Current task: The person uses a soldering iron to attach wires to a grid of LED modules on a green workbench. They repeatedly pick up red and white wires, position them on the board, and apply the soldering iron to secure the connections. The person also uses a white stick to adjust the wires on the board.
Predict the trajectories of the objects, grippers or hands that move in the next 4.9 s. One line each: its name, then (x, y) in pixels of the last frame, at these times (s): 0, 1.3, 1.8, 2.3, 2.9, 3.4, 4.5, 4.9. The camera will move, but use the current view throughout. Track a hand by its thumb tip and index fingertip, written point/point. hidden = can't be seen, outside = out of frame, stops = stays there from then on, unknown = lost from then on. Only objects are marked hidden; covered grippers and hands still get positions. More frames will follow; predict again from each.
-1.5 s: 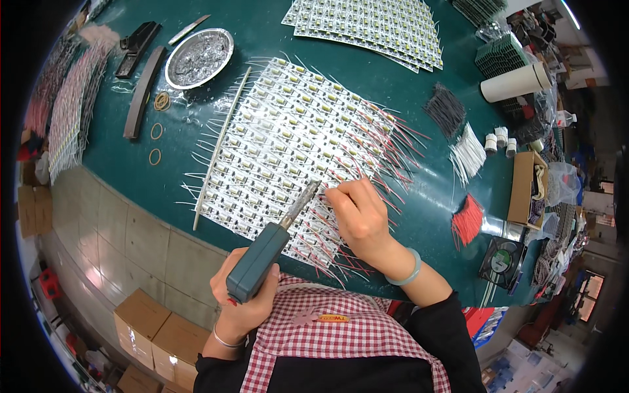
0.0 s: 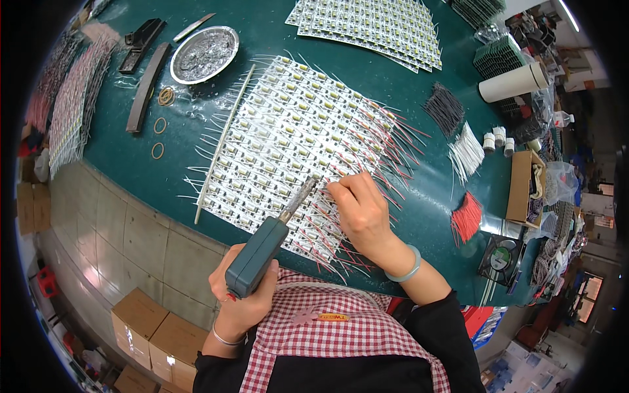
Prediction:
teal soldering gun: (268, 241) (270, 250) (261, 252) (255, 256) (260, 260) (261, 260) (158, 238) (159, 205)
short red wires: (328, 183) (323, 195) (323, 194) (317, 206) stops
left hand: (272, 265)/(266, 255) (269, 271)/(262, 263) (264, 276)/(257, 266) (260, 280)/(252, 269) (261, 282)/(253, 273) (261, 284)/(256, 278) (177, 263)/(154, 253) unknown
right hand: (340, 200)/(333, 186) (334, 211)/(327, 197) (334, 211)/(327, 198) (331, 222)/(323, 213) (329, 224)/(321, 212) stops

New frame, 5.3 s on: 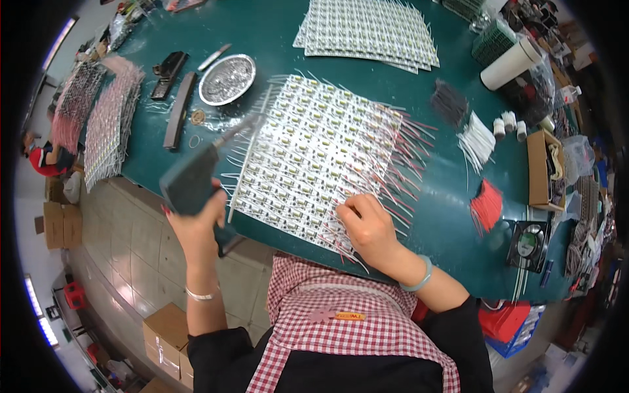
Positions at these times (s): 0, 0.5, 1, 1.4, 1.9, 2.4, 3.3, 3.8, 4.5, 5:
teal soldering gun: (200, 171) (280, 251) (281, 254) (287, 254) (281, 258) (254, 243) (281, 260) (288, 261) (282, 261) (274, 264)
short red wires: (338, 204) (337, 206) (338, 203) (337, 203) (337, 203) (339, 203) (337, 204) (336, 204) (337, 202) (358, 218)
left hand: (222, 192)/(211, 178) (286, 273)/(280, 264) (286, 274)/(281, 266) (288, 276)/(283, 268) (287, 277)/(281, 270) (254, 260)/(240, 250) (288, 279)/(282, 270) (291, 280)/(287, 272) (289, 280)/(284, 272) (283, 283)/(277, 272)
right hand: (347, 220)/(341, 210) (348, 222)/(342, 212) (348, 219)/(342, 210) (347, 218)/(342, 209) (347, 218)/(342, 208) (349, 218)/(343, 208) (347, 217)/(342, 210) (345, 215)/(340, 208) (345, 215)/(340, 208) (371, 230)/(365, 222)

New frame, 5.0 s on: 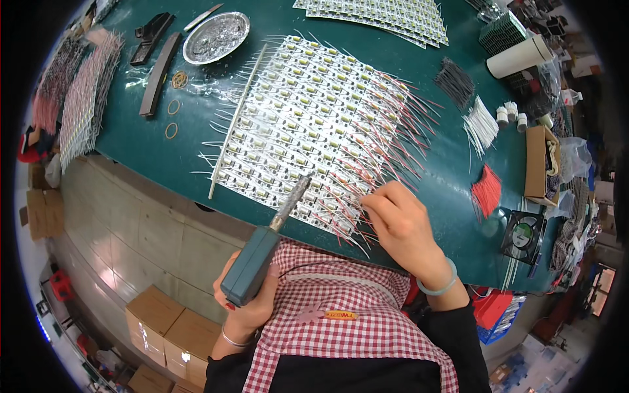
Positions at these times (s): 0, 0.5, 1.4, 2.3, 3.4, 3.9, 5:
teal soldering gun: (261, 247) (263, 252) (270, 254) (261, 257) (269, 264) (255, 264) (247, 256)
short red wires: (358, 196) (329, 191) (328, 190) (328, 190) (324, 203) hidden hidden
left hand: (272, 268)/(264, 256) (271, 274)/(264, 263) (272, 273)/(269, 268) (269, 279)/(263, 268) (271, 280)/(266, 276) (265, 283)/(257, 273) (263, 277)/(251, 267)
right hand: (372, 210)/(366, 200) (335, 204)/(333, 195) (336, 203)/(333, 195) (335, 204)/(334, 196) (328, 213)/(328, 207) (331, 214)/(330, 211) (473, 122)/(475, 122)

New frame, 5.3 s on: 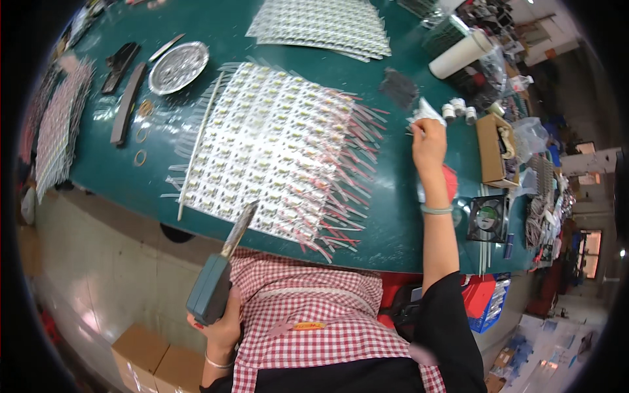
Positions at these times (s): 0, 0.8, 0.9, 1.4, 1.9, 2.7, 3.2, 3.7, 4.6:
teal soldering gun: (216, 271) (216, 260) (214, 260) (214, 279) (229, 287) (233, 288) (186, 282) (92, 153) (98, 137)
long white stick: (196, 145) (196, 145) (196, 145) (196, 145) (196, 145) (196, 145) (196, 145) (196, 145) (201, 130)
left hand: (235, 289)/(224, 281) (232, 283)/(209, 275) (234, 282)/(215, 273) (234, 299)/(218, 281) (241, 305)/(234, 298) (241, 304)/(234, 299) (206, 296)/(186, 279) (94, 155)/(102, 159) (197, 186)/(189, 168)
right hand: (413, 125)/(417, 125) (390, 93)/(390, 93) (396, 93)/(397, 93) (300, 219)/(303, 215) (291, 236)/(295, 233) (290, 237)/(294, 234) (291, 236)/(295, 234) (294, 220)/(294, 178) (293, 215)/(305, 162)

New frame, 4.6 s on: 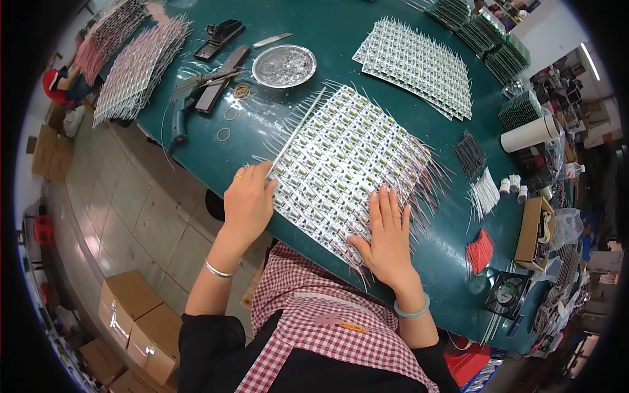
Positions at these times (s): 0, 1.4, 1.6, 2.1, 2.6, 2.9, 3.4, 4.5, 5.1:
long white stick: (293, 133) (246, 195) (261, 207) (271, 250) (265, 250) (266, 252) (263, 256) (282, 251) (304, 218)
left hand: (273, 181)/(271, 162) (228, 256)/(229, 251) (229, 265)/(231, 263) (235, 292)/(242, 292) (235, 295)/(240, 295) (238, 299)/(241, 298) (240, 302)/(242, 299) (251, 295)/(252, 294) (270, 276)/(273, 256)
right hand: (350, 237)/(376, 195) (307, 225)/(305, 213) (309, 223)/(307, 216) (353, 208)/(355, 192) (322, 207)/(326, 197) (321, 198)/(323, 191) (326, 196)/(324, 189) (319, 201)/(322, 200) (366, 193)/(372, 179)

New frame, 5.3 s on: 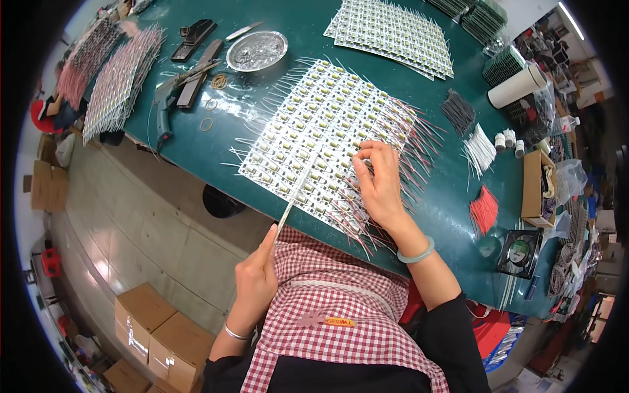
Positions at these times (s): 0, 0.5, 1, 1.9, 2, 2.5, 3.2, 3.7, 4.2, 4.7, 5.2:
long white stick: (299, 188) (314, 155) (323, 159) (334, 165) (334, 164) (339, 156) (341, 152) (319, 151) (326, 140) (340, 117) (357, 104)
left hand: (271, 251)/(274, 225) (280, 221)/(290, 195) (288, 217)/(295, 195) (296, 231)/(308, 196) (296, 236)/(310, 196) (293, 232)/(316, 191) (295, 234)/(315, 188) (285, 225)/(296, 190) (296, 213)/(304, 178) (299, 196)/(315, 155) (325, 168)/(334, 137)
right hand: (355, 162)/(359, 158) (357, 173)/(360, 174) (356, 178)/(360, 178) (363, 139)/(352, 133) (364, 141)/(351, 135) (369, 140)/(354, 134) (370, 155)/(355, 135) (382, 152)/(369, 128) (380, 155)/(369, 134) (377, 155)/(368, 138) (374, 156)/(365, 138)

